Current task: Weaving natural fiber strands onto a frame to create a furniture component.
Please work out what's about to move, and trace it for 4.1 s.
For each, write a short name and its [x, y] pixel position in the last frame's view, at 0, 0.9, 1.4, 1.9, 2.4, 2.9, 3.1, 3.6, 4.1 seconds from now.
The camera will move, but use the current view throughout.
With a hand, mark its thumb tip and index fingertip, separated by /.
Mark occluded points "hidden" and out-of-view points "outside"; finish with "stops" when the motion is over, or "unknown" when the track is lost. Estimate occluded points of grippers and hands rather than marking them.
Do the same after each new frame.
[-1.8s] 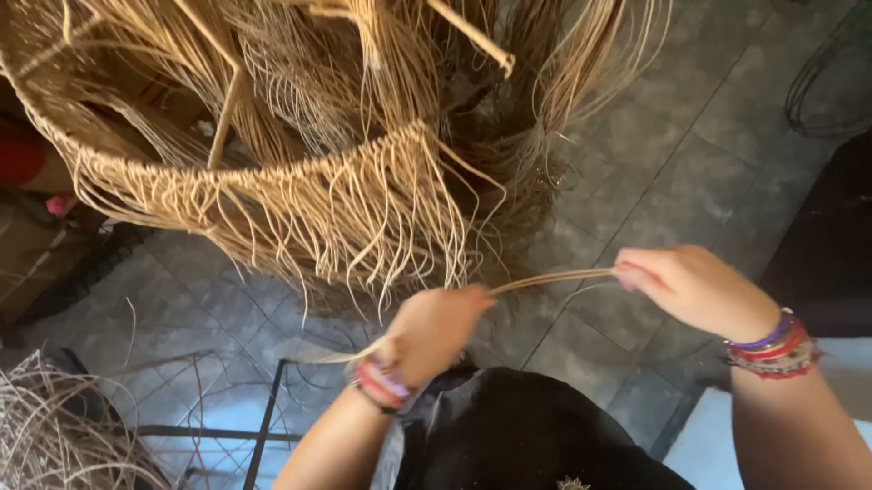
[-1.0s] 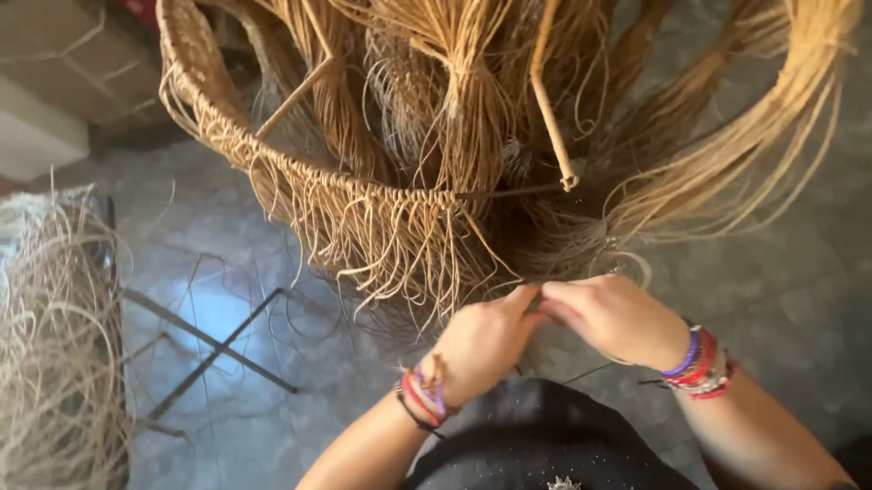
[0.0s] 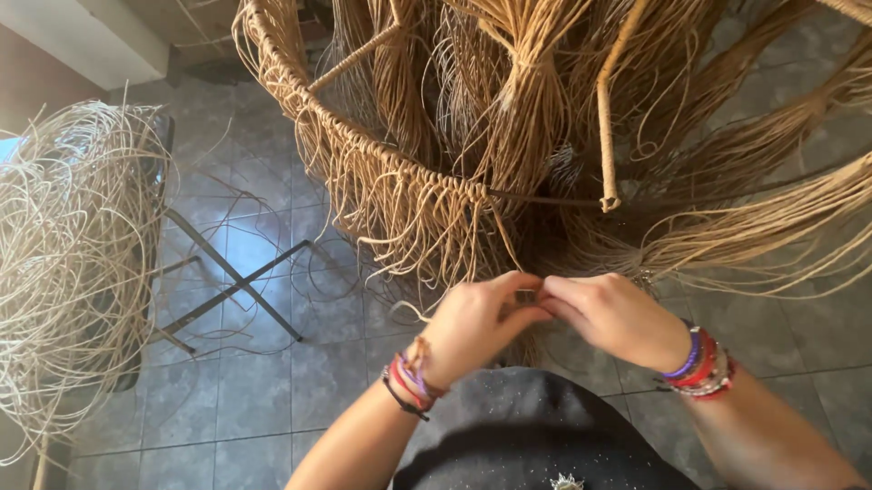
thin tan fiber strands: [531, 295] [556, 251] [518, 212] [547, 226] [551, 221] [538, 231] [537, 227] [536, 228] [530, 228]
left hand: [544, 313]/[541, 283] [519, 286]/[511, 240] [539, 242]/[523, 223] [556, 242]/[555, 251] [501, 227]/[525, 231] [434, 235]/[412, 268] [481, 237]/[480, 215] [501, 203]/[532, 179] [475, 220]/[494, 198]
right hand: [554, 307]/[536, 300] [612, 245]/[591, 241] [536, 214]/[526, 195] [549, 288]/[543, 270] [561, 253]/[551, 255] [542, 259]/[530, 263] stops

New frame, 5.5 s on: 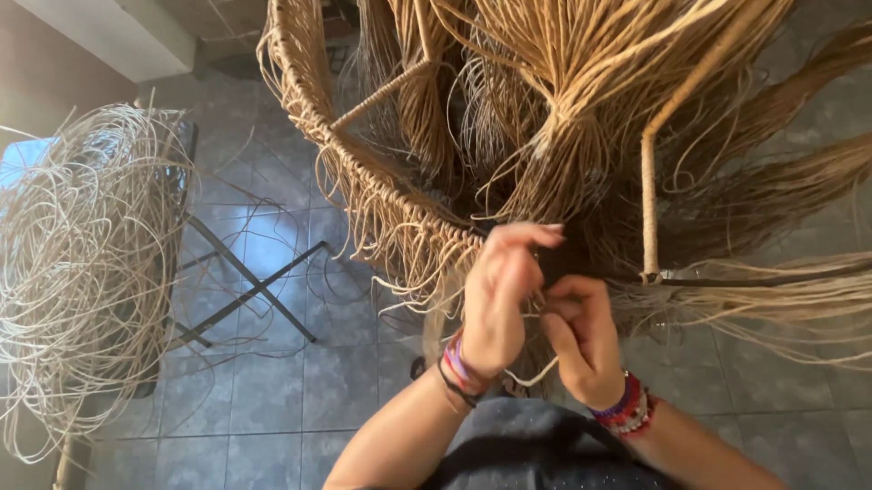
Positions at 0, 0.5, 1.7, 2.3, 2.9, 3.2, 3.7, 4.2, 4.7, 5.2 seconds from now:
thin tan fiber strands: [542, 302] [538, 287] [527, 292] [511, 280] [502, 294] hidden hidden hidden hidden hidden
thin tan fiber strands: hidden hidden hidden hidden hidden hidden hidden hidden [70, 264] outside
left hand: [515, 250]/[551, 263] [499, 187]/[527, 201] [490, 303]/[499, 333] [458, 303]/[491, 340] [447, 331]/[480, 323] [317, 318]/[336, 316] [51, 384]/[63, 369] [7, 317]/outside [28, 264]/[88, 245] [9, 253]/[26, 249]
right hand: [548, 317]/[552, 298] [551, 323]/[535, 307] [544, 375]/[531, 365] [539, 277]/[549, 267] [529, 275]/[551, 259] [355, 382]/[334, 354] [124, 400]/[100, 383] [75, 298]/[56, 284] [89, 259]/[81, 262] [68, 226]/[71, 225]

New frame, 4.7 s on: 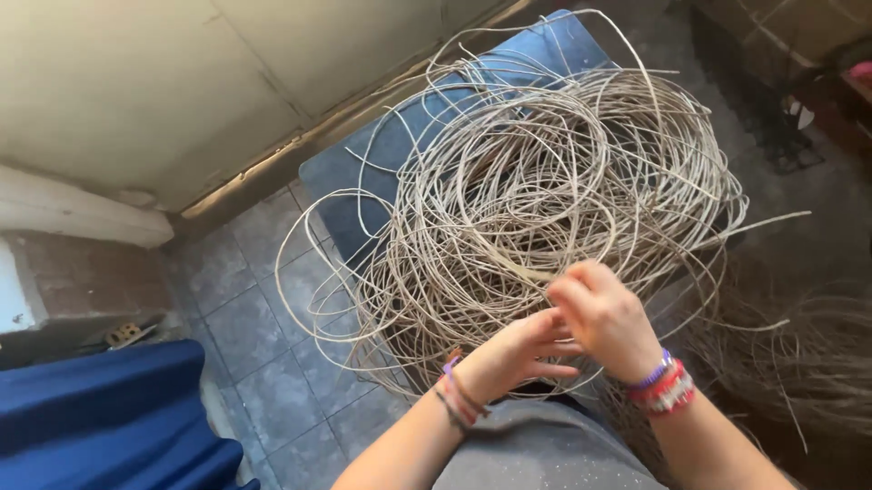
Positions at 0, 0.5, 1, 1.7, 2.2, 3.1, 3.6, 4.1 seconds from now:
thin tan fiber strands: [538, 276] [532, 238] [611, 280] [608, 319] [607, 314] [614, 272] [617, 328] [635, 342]
left hand: [558, 315]/[589, 313] [540, 253]/[561, 276] [581, 234]/[621, 220] [564, 220]/[582, 246] [565, 212]/[587, 196] [617, 294]/[620, 319] [619, 290]/[629, 315] [609, 274]/[620, 301]
right hand: [558, 298]/[552, 293] [632, 334]/[624, 319] [621, 308]/[620, 307] [634, 367]/[643, 380] [631, 365]/[621, 382] [646, 303]/[611, 280] [646, 360]/[622, 342] [674, 365]/[645, 356]

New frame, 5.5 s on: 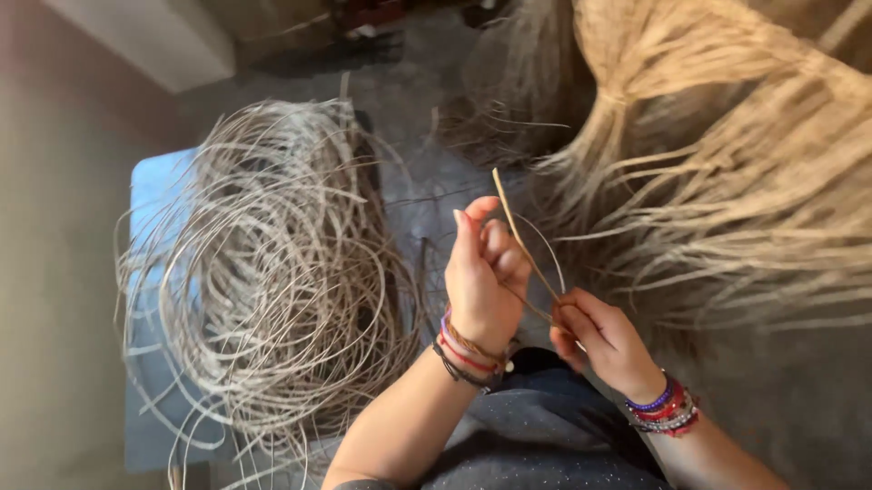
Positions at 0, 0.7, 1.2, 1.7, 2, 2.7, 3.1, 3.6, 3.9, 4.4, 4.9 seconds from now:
thin tan fiber strands: [534, 265] [787, 364] outside outside outside outside outside outside outside outside outside
left hand: [461, 212]/[494, 201] [828, 322]/[863, 323] outside outside [831, 295]/[820, 295] outside outside outside outside outside outside
right hand: [566, 308]/[549, 323] [803, 428]/[765, 438] outside outside outside outside outside outside outside outside outside

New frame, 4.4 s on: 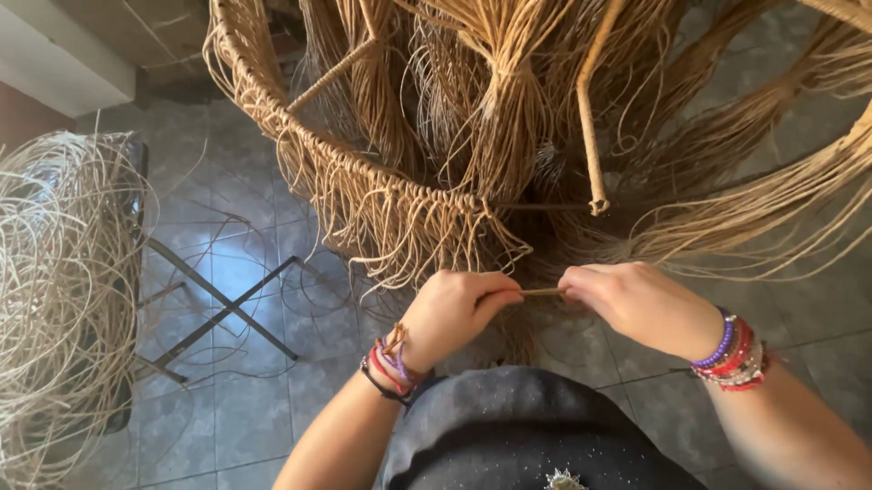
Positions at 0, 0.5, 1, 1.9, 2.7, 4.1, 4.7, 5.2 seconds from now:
thin tan fiber strands: [540, 291] [529, 258] [506, 199] [569, 229] [533, 236] [527, 244] [500, 244] [515, 260]
left hand: [516, 295]/[520, 295] [477, 269]/[482, 262] [519, 259]/[516, 224] [564, 218]/[551, 215] [459, 258]/[448, 243] [521, 242]/[518, 209] [415, 263]/[415, 248] [497, 258]/[513, 226]
right hand: [571, 301]/[573, 299] [601, 243]/[566, 246] [528, 198]/[538, 205] [564, 251]/[574, 228] [552, 267]/[545, 262] [533, 272]/[508, 275] [511, 277]/[491, 271] [517, 277]/[498, 273]

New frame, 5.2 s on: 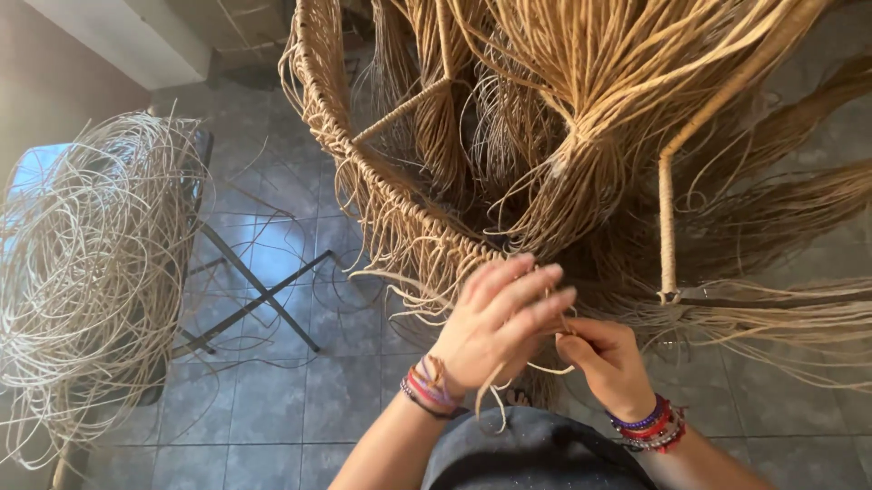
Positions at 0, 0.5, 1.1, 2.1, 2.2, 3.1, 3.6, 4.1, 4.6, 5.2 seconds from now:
thin tan fiber strands: [561, 321] [558, 293] [545, 298] [528, 285] [523, 284] hidden hidden hidden hidden hidden
thin tan fiber strands: hidden hidden hidden hidden hidden hidden hidden [57, 227] [28, 225] [32, 228]
left hand: [543, 320]/[567, 293] [494, 186]/[515, 234] [508, 235]/[543, 256] [515, 319]/[523, 321] [486, 316]/[514, 312] [63, 377]/[76, 362] [10, 289]/[13, 277] outside/[86, 237] [22, 223]/[35, 231] outside
right hand: [560, 336]/[539, 326] [572, 322]/[555, 316] [555, 346]/[542, 354] [551, 283]/[569, 270] [550, 281]/[569, 267] [136, 400]/[114, 381] [63, 274]/[34, 249] [49, 216]/[37, 224] [68, 213]/[73, 230] [118, 210]/[127, 211]

